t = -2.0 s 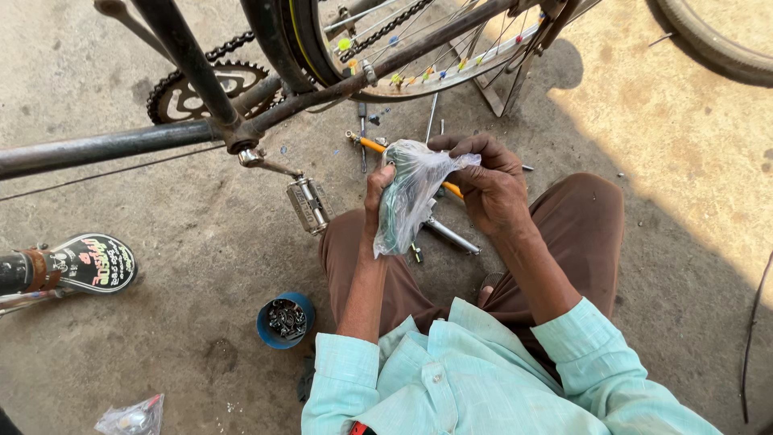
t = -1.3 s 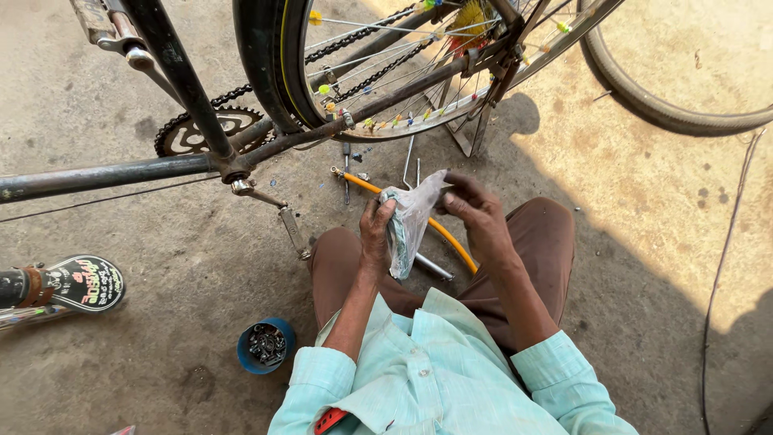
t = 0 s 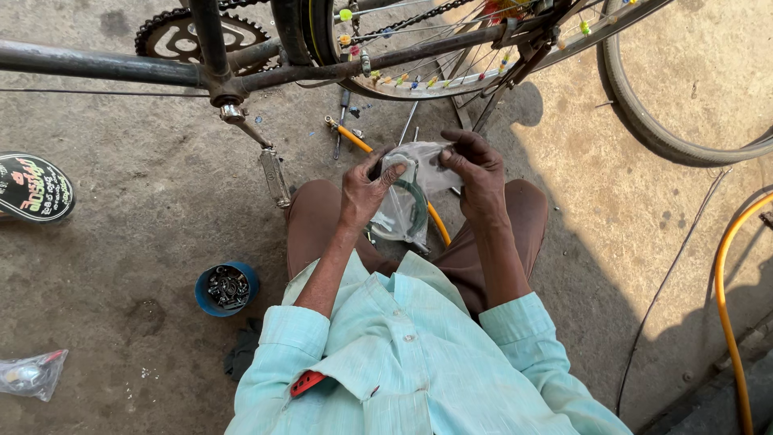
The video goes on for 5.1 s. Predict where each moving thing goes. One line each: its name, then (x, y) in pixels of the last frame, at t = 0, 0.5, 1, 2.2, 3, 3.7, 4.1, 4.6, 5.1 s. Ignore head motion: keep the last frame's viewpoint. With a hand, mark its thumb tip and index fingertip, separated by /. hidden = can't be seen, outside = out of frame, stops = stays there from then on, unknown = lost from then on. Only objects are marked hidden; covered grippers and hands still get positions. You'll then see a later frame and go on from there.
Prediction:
clear plastic bag: (407, 191) (404, 176) (410, 187) (407, 168) (398, 170) (360, 158) (390, 129) (362, 160) (338, 149)
green ring bicycle lock: (402, 205) (400, 191) (412, 192) (400, 166) (400, 172) (426, 189) (432, 184) (456, 155) (460, 154)
small metal mounting brackets: hidden hidden hidden hidden hidden hidden hidden (310, 142) (343, 239)
left hand: (403, 168)/(391, 148) (405, 149)/(395, 132) (422, 143)/(410, 135) (369, 138)/(372, 141) (368, 192)/(371, 191) (325, 131)/(321, 132) (337, 91)/(339, 96) (295, 148)/(284, 140) (384, 234)/(368, 224)
right hand: (441, 159)/(441, 139) (447, 163)/(438, 122) (428, 166)/(435, 128) (448, 167)/(450, 138) (442, 186)/(446, 169) (457, 163)/(453, 151) (448, 136)/(437, 137) (498, 130)/(491, 127) (505, 149)/(503, 143)

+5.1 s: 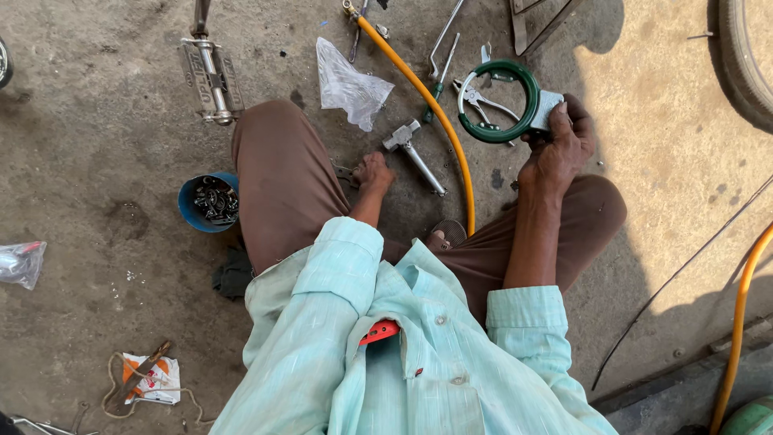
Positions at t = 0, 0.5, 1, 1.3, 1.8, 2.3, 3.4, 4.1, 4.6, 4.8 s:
green ring bicycle lock: (504, 103) (472, 109) (489, 98) (484, 100) (482, 159) (506, 145) (497, 189) (513, 173) (509, 170) (507, 164)
silver keys on a ring: hidden hidden (451, 146) (450, 151) (441, 187) hidden (506, 200) (524, 203) (519, 202) (513, 198)
left hand: (395, 172)/(380, 157) (392, 31)/(389, 25) (454, 87)/(454, 81) (455, 83)/(462, 93) (474, 131)/(476, 149) (458, 158)/(480, 136) (495, 194)/(503, 177) (522, 194)/(528, 185) (523, 189)/(525, 183) (516, 186)/(517, 181)
right hand: (561, 110)/(561, 100) (535, 94)/(537, 78) (602, 40)/(573, 2) (531, 127)/(558, 71) (530, 84)/(542, 52) (609, 88)/(616, 68) (549, 125)/(530, 102) (560, 201)/(568, 178) (557, 197)/(564, 177) (549, 191)/(559, 174)

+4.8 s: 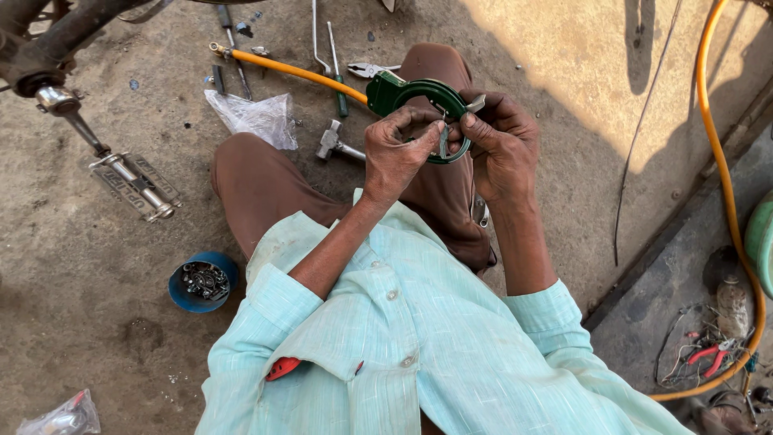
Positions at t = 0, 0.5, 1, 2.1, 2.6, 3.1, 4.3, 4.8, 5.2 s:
green ring bicycle lock: (419, 111) (375, 85) (363, 72) (375, 104) (379, 97) (379, 81) (392, 39) (389, 57) (387, 58)
silver keys on a ring: (443, 139) (402, 113) (398, 103) hidden hidden hidden hidden hidden hidden
left hand: (440, 127)/(438, 122) (394, 99)/(396, 90) (380, 89)/(382, 85) (390, 115)/(392, 112) (396, 116)/(398, 109) (398, 101)/(400, 96) (416, 83)/(417, 69) (409, 97)/(409, 77) (404, 101)/(404, 83)
right hand: (466, 115)/(467, 95) (420, 94)/(421, 70) (421, 81)/(420, 61) (418, 120)/(422, 103) (425, 121)/(433, 105) (428, 110)/(437, 92) (453, 87)/(464, 70) (445, 103)/(455, 84) (437, 112)/(447, 90)

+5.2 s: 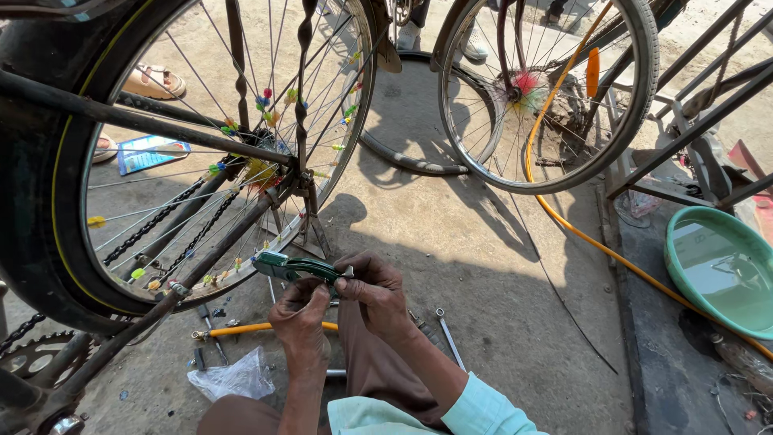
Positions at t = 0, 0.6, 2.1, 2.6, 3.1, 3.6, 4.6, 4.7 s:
green ring bicycle lock: (298, 268) (301, 274) (295, 268) (302, 267) (305, 276) (307, 279) (326, 277) (327, 275)
silver keys on a ring: hidden hidden (334, 281) (333, 282) (334, 287) (333, 293) (349, 289) (350, 287)
left hand: (324, 288)/(319, 277) (320, 289)/(316, 278) (323, 278)/(320, 274) (324, 268)/(320, 266) (322, 273)/(325, 277) (322, 277)/(329, 271) (342, 279)/(349, 279) (342, 277)/(349, 276)
right hand: (342, 284)/(343, 269) (346, 282)/(346, 268) (351, 270)/(349, 260) (356, 262)/(351, 251) (357, 258)/(352, 252) (360, 263)/(356, 256) (357, 272)/(354, 260) (360, 270)/(355, 259)

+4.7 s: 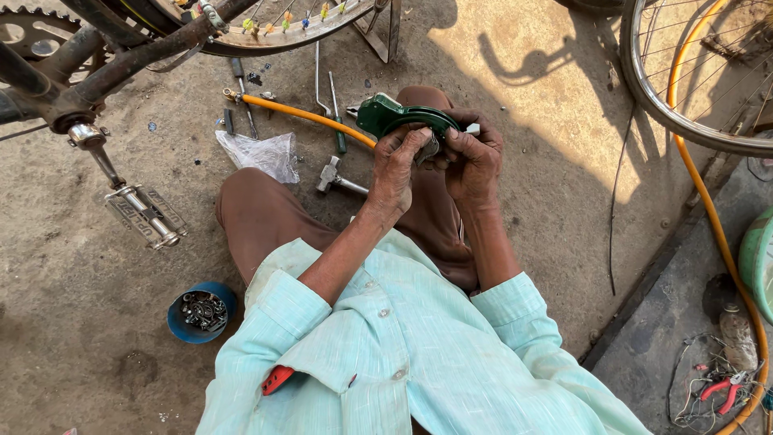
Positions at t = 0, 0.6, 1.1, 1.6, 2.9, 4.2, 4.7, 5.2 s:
green ring bicycle lock: (408, 121) (414, 110) (416, 107) (413, 109) (408, 125) (293, 150) (316, 138) (302, 137)
silver keys on a ring: (428, 147) (429, 144) (436, 145) (431, 155) (413, 147) (424, 132) (382, 130) (351, 127)
left hand: (423, 131)/(430, 134) (426, 126)/(434, 120) (432, 128)/(433, 124) (434, 130)/(432, 116) (404, 143)/(401, 134) (274, 151)/(278, 139) (344, 159)/(293, 110) (342, 154)/(282, 113)
right hand: (450, 133)/(449, 116) (443, 131)/(449, 107) (444, 136)/(459, 107) (441, 133)/(455, 106) (425, 157)/(429, 118) (398, 150)/(394, 122) (369, 135)/(365, 121) (367, 112)/(348, 107)

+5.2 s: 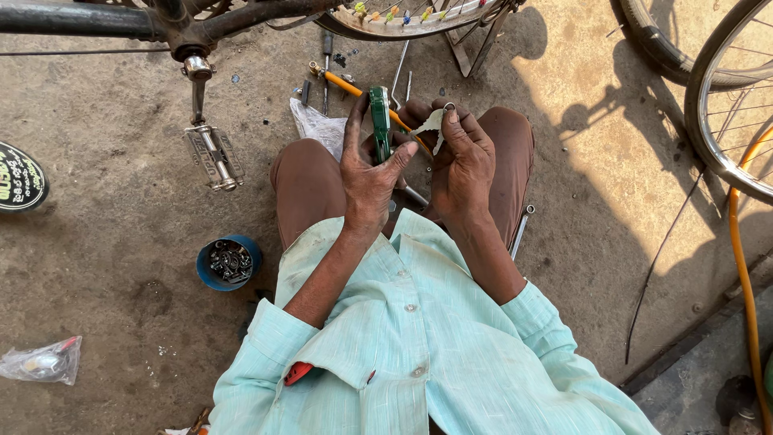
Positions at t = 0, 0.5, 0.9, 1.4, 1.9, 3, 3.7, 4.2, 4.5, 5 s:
green ring bicycle lock: (380, 124) (366, 106) (381, 99) (377, 114) (338, 130) (355, 130) (389, 78) outside outside outside
silver keys on a ring: (432, 124) (417, 125) (412, 129) (479, 88) (380, 97) (383, 109) (426, 64) outside outside outside
left hand: (415, 149)/(367, 98) (396, 128)/(348, 78) (401, 123)/(373, 63) (338, 107)/(353, 119) (298, 118)/(314, 136) (369, 140)/(368, 119) (405, 99)/(391, 43) (642, 23)/outside outside outside
right hand: (452, 114)/(435, 105) (436, 127)/(440, 106) (415, 132)/(413, 108) (492, 93)/(485, 81) (401, 92)/(405, 75) (383, 115)/(380, 97) (422, 105)/(435, 65) outside outside outside

